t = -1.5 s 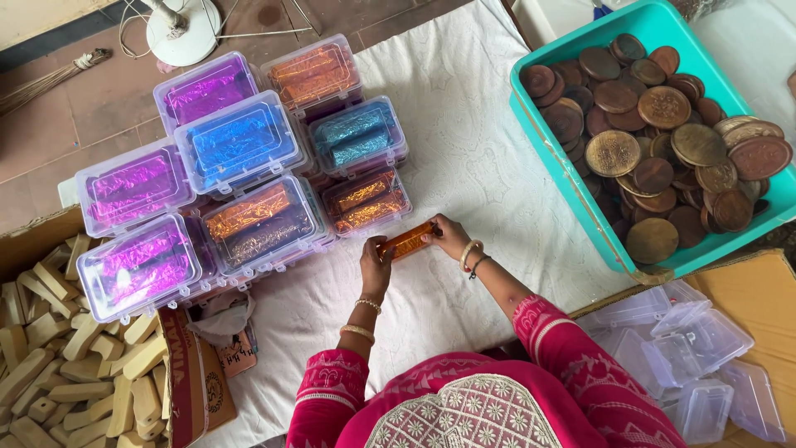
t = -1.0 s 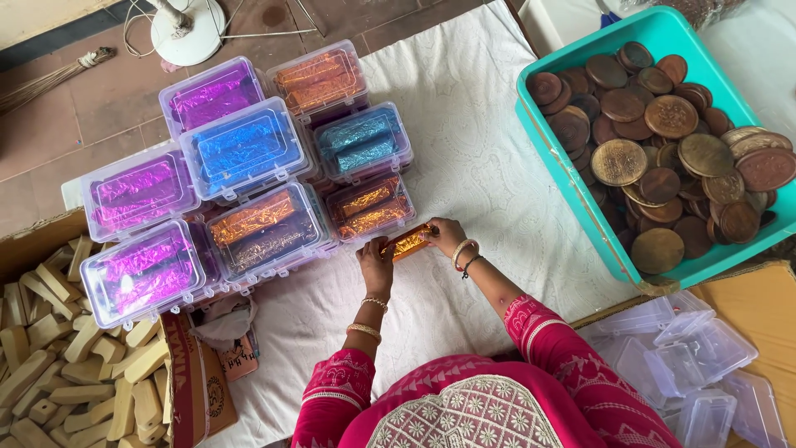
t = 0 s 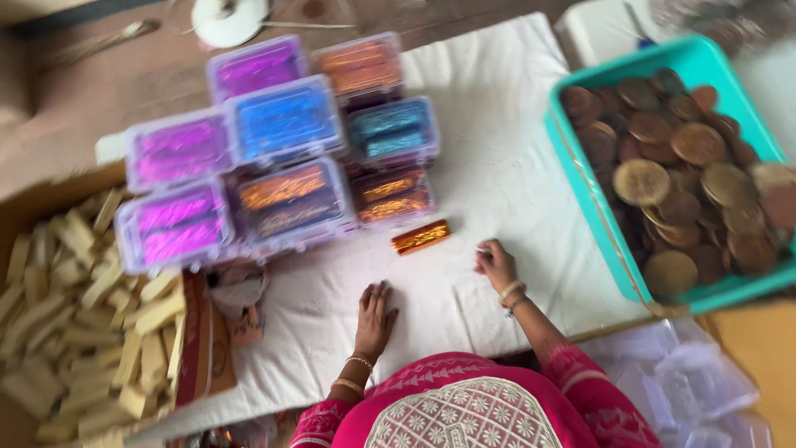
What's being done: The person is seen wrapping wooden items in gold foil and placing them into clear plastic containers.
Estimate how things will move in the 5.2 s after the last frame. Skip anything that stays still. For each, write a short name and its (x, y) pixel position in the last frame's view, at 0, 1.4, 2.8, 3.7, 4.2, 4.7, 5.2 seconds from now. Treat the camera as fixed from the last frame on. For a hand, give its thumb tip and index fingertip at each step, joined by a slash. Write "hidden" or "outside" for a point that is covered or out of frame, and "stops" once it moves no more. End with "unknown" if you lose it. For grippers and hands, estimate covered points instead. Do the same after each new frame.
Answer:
pale wooden block: hidden hidden (332, 335) (370, 328) (390, 324) (386, 301) (382, 298)
small white wiping cloth: (236, 287) (236, 287) (264, 283) (367, 341) (402, 327) (415, 334) (452, 313)
left hand: (396, 309)/(387, 287) (162, 320)/(149, 300) (298, 306)/(283, 291) (366, 344)/(367, 333) (376, 347)/(364, 327) (371, 323)/(359, 307) (277, 324)/(274, 322)
right hand: (477, 253)/(478, 247) (480, 292)/(480, 285) (425, 312)/(423, 305) (374, 350)/(363, 316) (408, 300)/(386, 312) (430, 312)/(419, 314) (454, 312)/(462, 319)

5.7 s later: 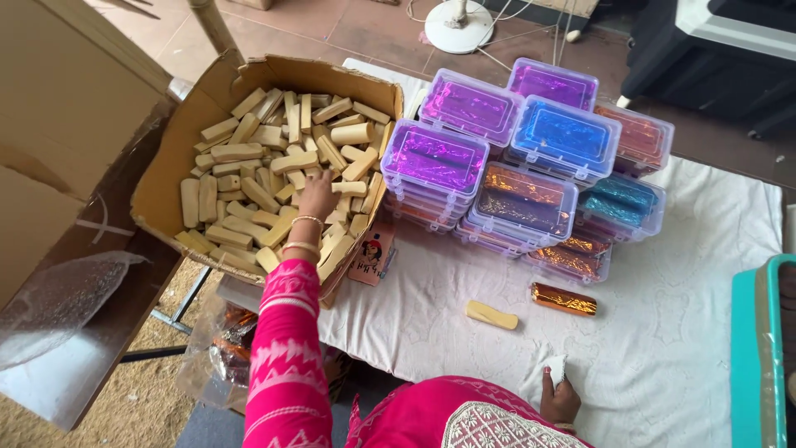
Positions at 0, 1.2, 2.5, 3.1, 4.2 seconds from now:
pale wooden block: (491, 315) (491, 315) (491, 315) hidden (516, 352)
pale wooden block: hidden hidden (510, 333) (500, 320) (516, 363)
small white wiping cloth: (553, 368) (484, 346) (539, 374) (545, 375) (532, 375)
left hand: (340, 193)/(329, 175) (500, 350)/(500, 346) (506, 347)/(514, 324) (495, 328)/(502, 310) (507, 369)/(519, 342)
right hand: (546, 368)/(550, 386) (505, 377)/(517, 344) (555, 371)/(539, 377) (587, 380)/(556, 379) (546, 375)/(548, 355)

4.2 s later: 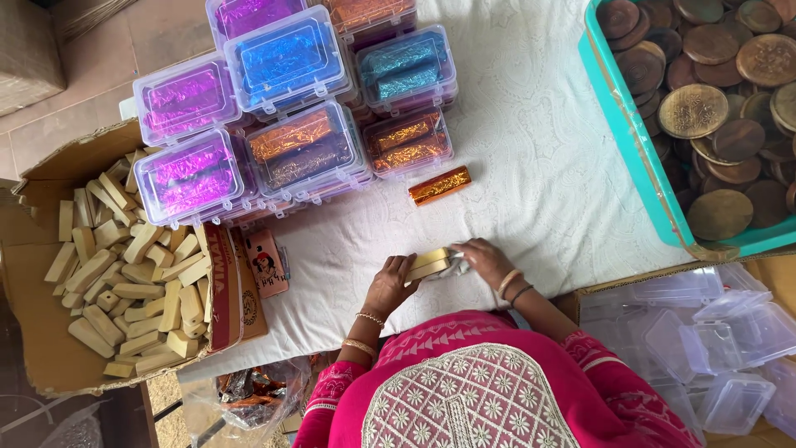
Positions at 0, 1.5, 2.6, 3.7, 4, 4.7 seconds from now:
pale wooden block: (427, 258) (444, 227) (423, 211) stops
pale wooden block: (427, 270) (446, 239) (429, 220) stops
small white wiping cloth: (455, 264) (446, 267) (414, 288) (270, 231) stops
left hand: (419, 282)/(414, 254) (441, 252)/(431, 227) (399, 297)/(401, 285) (258, 368)/(256, 369) (269, 362)/(265, 360) (274, 352)/(267, 354)
right hand: (461, 260)/(450, 243) (453, 253)/(441, 257) (434, 272)/(424, 274) (430, 259)/(433, 260) stops

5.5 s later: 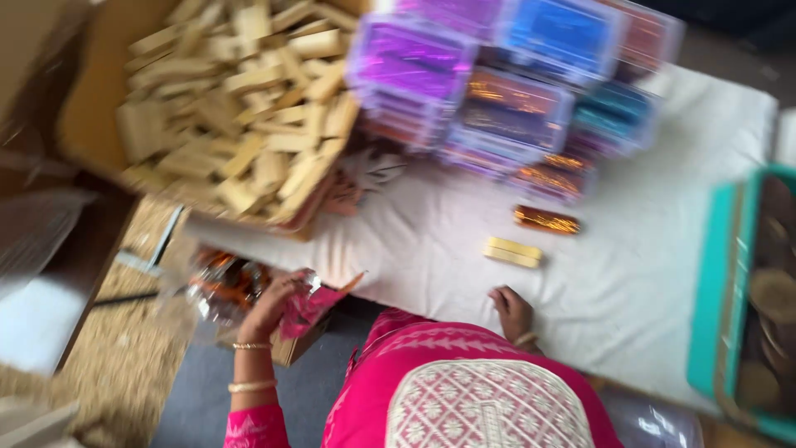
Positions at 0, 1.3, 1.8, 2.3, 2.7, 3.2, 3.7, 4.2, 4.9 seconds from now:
pale wooden block: (514, 248) (512, 266) (573, 305) (499, 268) (498, 271) hidden hidden hidden hidden
pale wooden block: (511, 258) (513, 277) (568, 313) (498, 278) (498, 281) (505, 283) (503, 293) (505, 295) (508, 296)
gold and silver foil wrapper: (317, 300) (481, 304) (495, 300) (500, 293) (497, 300) (509, 283) (504, 282) (505, 286) (509, 287)
left hand: (297, 286)/(306, 276) (459, 275)/(461, 266) (482, 255)/(489, 248) (490, 241)/(497, 238) (491, 247)/(498, 248) (490, 265)/(496, 266) (485, 288)/(495, 279) (483, 290)/(495, 280) (477, 288)/(500, 280)
right hand: (494, 292)/(493, 293) (511, 285)/(518, 258) (569, 327)/(590, 309) (503, 289)/(513, 262) (505, 292)/(512, 267) (515, 283)/(537, 254) (512, 296)/(516, 284) (513, 299)/(513, 292) (516, 306)/(533, 296)

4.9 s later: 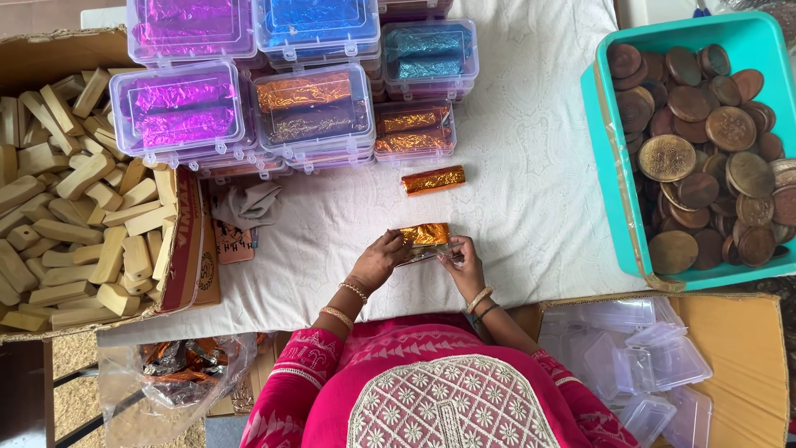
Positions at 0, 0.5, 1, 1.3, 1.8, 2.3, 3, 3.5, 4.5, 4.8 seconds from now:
left hand: (395, 256)/(412, 239) (396, 254)/(411, 240) (397, 255)/(410, 241) (396, 257)/(410, 241) (404, 267)/(409, 248) (399, 262)/(406, 244) (392, 235)/(394, 229) (394, 222)/(388, 224) (417, 250)/(420, 224) (418, 251)/(422, 223)
right hand: (438, 256)/(450, 239) (446, 262)/(454, 248) (453, 276)/(441, 253) (453, 262)/(440, 257) (439, 248)/(433, 239) (435, 241)/(432, 230) (429, 232)/(432, 228) (424, 226)/(430, 218) (429, 220)/(433, 213) (447, 216)/(447, 211)

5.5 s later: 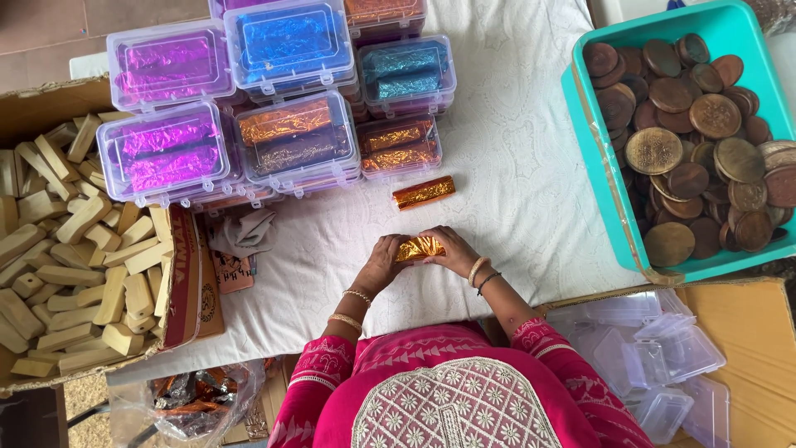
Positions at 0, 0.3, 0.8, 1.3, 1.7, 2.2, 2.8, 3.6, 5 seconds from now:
gold and silver foil wrapper: (419, 248) (418, 249) (412, 238) (422, 210) stops
left hand: (411, 264)/(407, 237) (410, 264)/(408, 235) (406, 246)/(390, 231) (416, 211)/(401, 211) (417, 211)/(394, 206) (398, 225)/(391, 217) (429, 314)/(434, 279) (410, 337)/(419, 313) (286, 264)/(285, 253)
right hand: (424, 264)/(420, 236) (429, 264)/(423, 235) (428, 242)/(439, 220) (438, 202)/(453, 197) (442, 199)/(452, 197) (496, 245)/(497, 240) (547, 327)/(546, 321) (609, 300)/(626, 312) (623, 318)/(617, 309)

